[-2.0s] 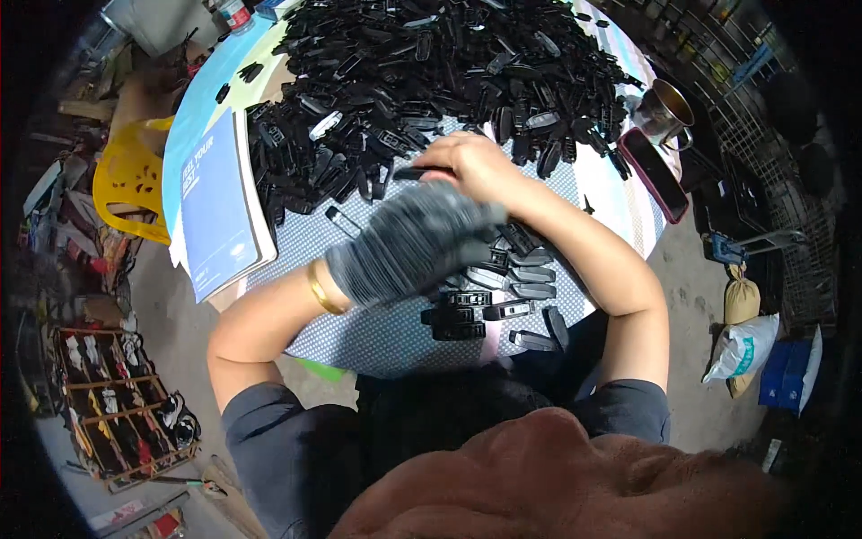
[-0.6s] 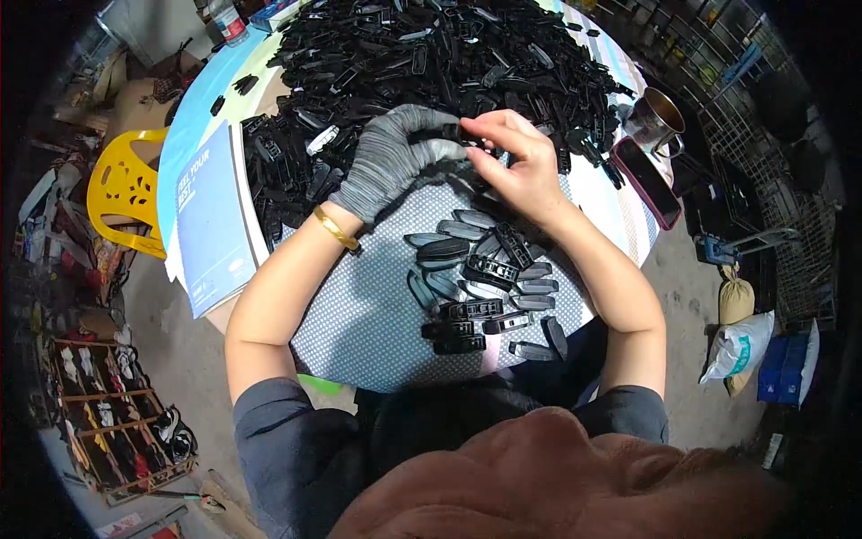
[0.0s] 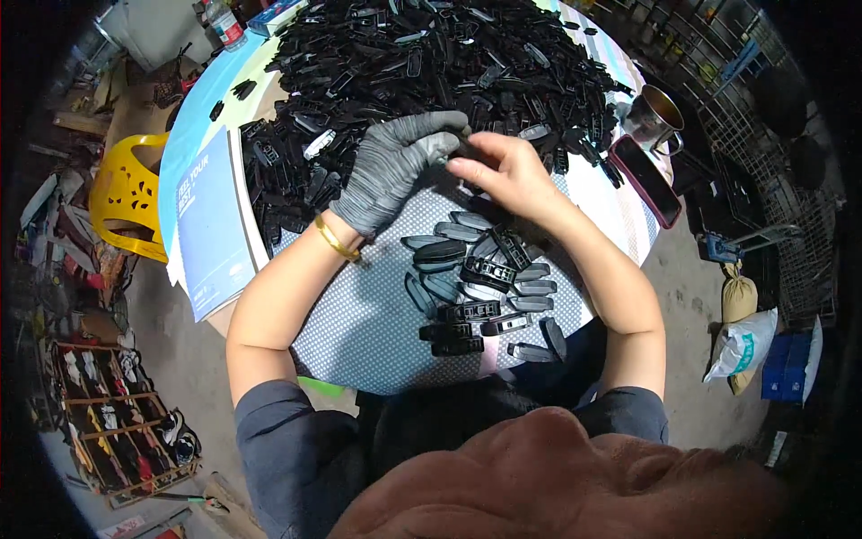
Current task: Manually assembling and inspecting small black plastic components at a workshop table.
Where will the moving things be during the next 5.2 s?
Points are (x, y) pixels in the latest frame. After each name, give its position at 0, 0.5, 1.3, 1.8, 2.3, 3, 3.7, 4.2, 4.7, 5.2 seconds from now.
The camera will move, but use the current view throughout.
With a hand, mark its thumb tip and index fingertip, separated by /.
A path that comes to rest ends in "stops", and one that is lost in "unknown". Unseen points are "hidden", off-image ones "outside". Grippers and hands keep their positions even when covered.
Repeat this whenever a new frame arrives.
blue paperback book: (215, 222) (215, 222) (215, 222) (215, 222) (215, 222) (215, 222) (215, 222) (212, 226) (190, 205) (200, 191)
bunch of black plastic clips: (481, 284) (481, 284) (481, 284) (481, 284) (481, 284) (481, 284) (552, 337) (513, 343) hidden hidden
black plastic clip: (461, 146) (473, 184) (458, 236) (458, 236) (458, 236) (458, 236) hidden hidden hidden hidden
black plastic clip: hidden hidden (425, 116) (463, 129) (467, 138) (452, 163) hidden hidden hidden hidden
left hand: (450, 144)/(459, 125) (470, 206)/(471, 178) (434, 123)/(434, 106) (456, 144)/(464, 117) (454, 133)/(463, 119) (454, 149)/(461, 133) (537, 370)/(557, 295) (198, 247)/(161, 240) (146, 219)/(160, 210) (165, 206)/(178, 206)
right hand: (449, 170)/(458, 159) (489, 190)/(481, 167) (464, 166)/(461, 150) (481, 120)/(471, 113) (468, 134)/(476, 123) (472, 162)/(458, 175) (556, 340)/(550, 295) (566, 364)/(569, 342) (503, 380)/(490, 368) (290, 280)/(264, 254)

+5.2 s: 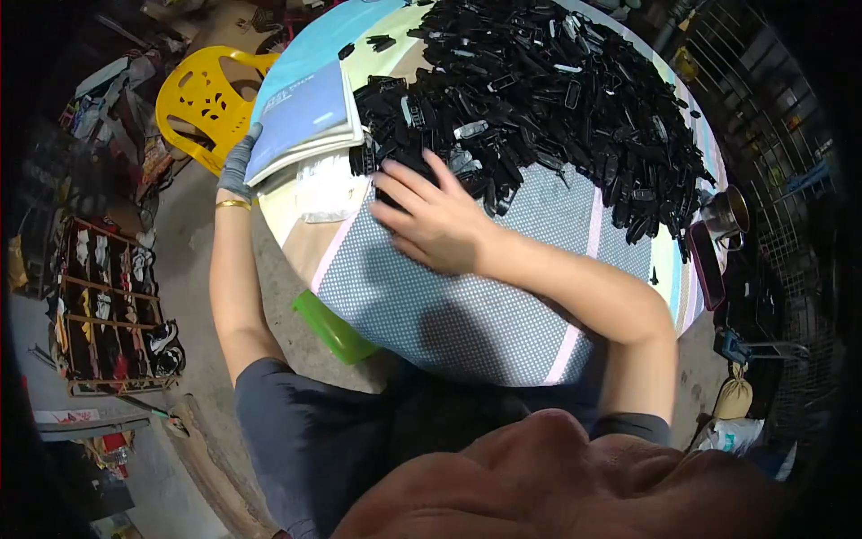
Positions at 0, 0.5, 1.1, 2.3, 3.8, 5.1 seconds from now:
blue paperback book: (304, 121) (314, 124) (346, 123) stops
left hand: (257, 123)/(268, 128) (271, 129)/(251, 121) (548, 116)/(525, 84) (610, 242)/(622, 224) (616, 209)/(619, 186) (617, 208)/(614, 192)
right hand: (397, 244)/(381, 209) (459, 148)/(461, 128) (575, 156)/(589, 143) (644, 164)/(651, 145) (607, 216)/(620, 207) (590, 228)/(607, 207)

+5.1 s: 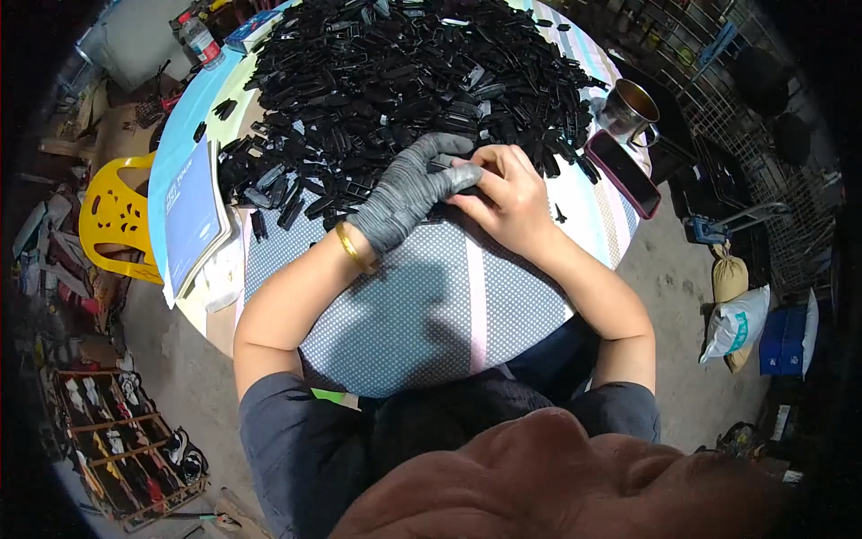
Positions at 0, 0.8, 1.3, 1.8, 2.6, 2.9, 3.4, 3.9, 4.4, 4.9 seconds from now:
black plastic clip: (462, 172) (480, 256) (472, 272) stops
black plastic clip: hidden hidden hidden (455, 136) (458, 150) (473, 158) (455, 165) (436, 238) stops
left hand: (468, 169)/(468, 151) (485, 252)/(491, 199) (444, 217)/(450, 183) (458, 161)/(451, 138) (455, 165)/(456, 140) (447, 146)/(456, 131) (455, 158)/(465, 142) (460, 200)/(450, 164) (440, 160)/(434, 132) (450, 146)/(454, 123)
right hand: (454, 200)/(463, 171) (499, 125)/(497, 108) (497, 115)/(497, 85) (480, 138)/(476, 111) (467, 166)/(468, 142) (457, 166)/(470, 137) (468, 173)/(467, 165) (521, 103)/(526, 99) (463, 147)/(459, 118) (465, 148)/(466, 125)

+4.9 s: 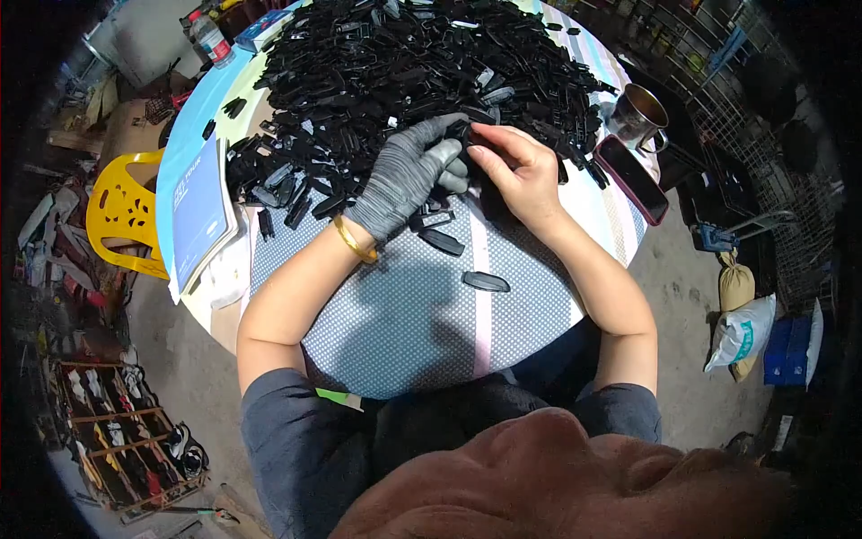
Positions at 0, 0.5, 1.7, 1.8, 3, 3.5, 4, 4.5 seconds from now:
black plastic clip: (440, 241) (440, 241) (460, 235) (472, 226) (473, 260) stops
black plastic clip: (463, 139) (473, 146) (439, 319) stops
left hand: (458, 150)/(463, 125) (460, 149)/(466, 129) (444, 249)/(451, 220) (463, 226)/(463, 206) (479, 209)/(497, 188) (458, 157)/(464, 138) (459, 155)/(470, 134) (460, 148)/(469, 129)
right hand: (473, 152)/(474, 128) (463, 160)/(473, 139) (567, 96)/(580, 74) (556, 84)/(567, 63) (505, 137)/(492, 112) (484, 157)/(481, 127) (484, 161)/(479, 131) (465, 167)/(478, 145)

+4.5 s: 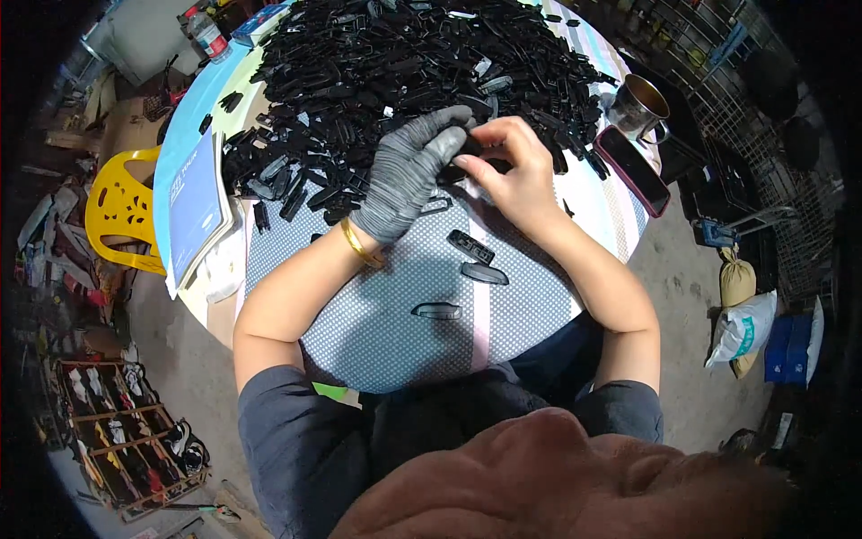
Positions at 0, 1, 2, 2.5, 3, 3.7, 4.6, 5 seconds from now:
black plastic clip: (471, 143) (519, 259) stops
black plastic clip: hidden hidden (474, 160) (473, 144) (474, 145) (475, 162) (477, 262) (477, 262)
left hand: (457, 136)/(467, 117) (480, 209)/(474, 194) (461, 214)/(461, 190) (468, 161)/(465, 140) (460, 153)/(461, 125) (460, 148)/(473, 136) (428, 202)/(432, 191) (409, 186)/(426, 163)
right hand: (462, 156)/(476, 133) (501, 194)/(501, 168) (503, 170)/(474, 149) (487, 142)/(475, 126) (473, 148)/(473, 140) (450, 180)/(471, 184) (556, 88)/(565, 70) (552, 88)/(568, 79)

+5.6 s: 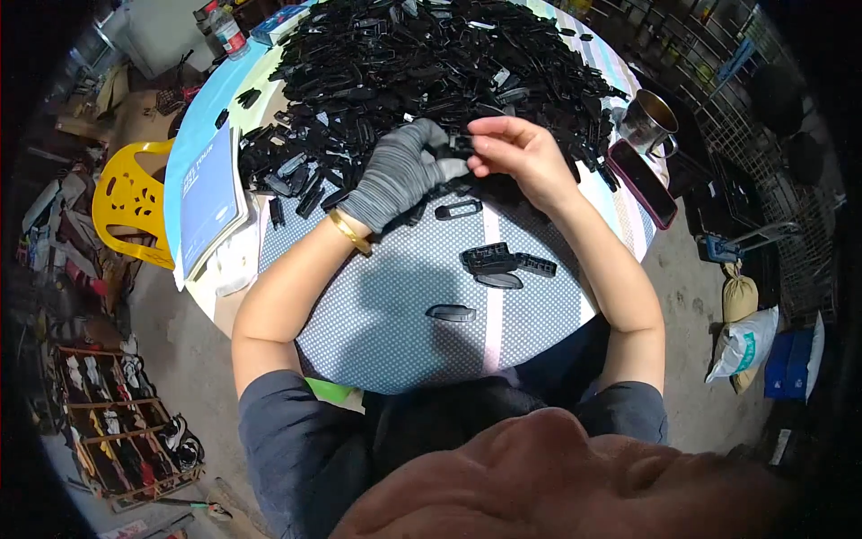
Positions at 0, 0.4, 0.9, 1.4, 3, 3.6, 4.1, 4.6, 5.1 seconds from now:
black plastic clip: (458, 144) (464, 155) (470, 150) (452, 200) (428, 294) stops
black plastic clip: hidden hidden hidden hidden (458, 168) (457, 180) (450, 284) stops
left hand: (455, 171)/(439, 150) (455, 159)/(452, 142) (456, 150)/(460, 129) (455, 192)/(463, 175) (445, 172)/(447, 153) (444, 169)/(457, 151) (442, 256)/(436, 228) (411, 218)/(406, 195) (426, 181)/(422, 163)
right hand: (478, 138)/(468, 128) (475, 148)/(464, 147) (466, 156)/(474, 149) (455, 214)/(458, 190) (461, 181)/(459, 154) (446, 202)/(469, 194) (483, 210)/(482, 194) (425, 199)/(402, 179) (458, 151)/(454, 125)

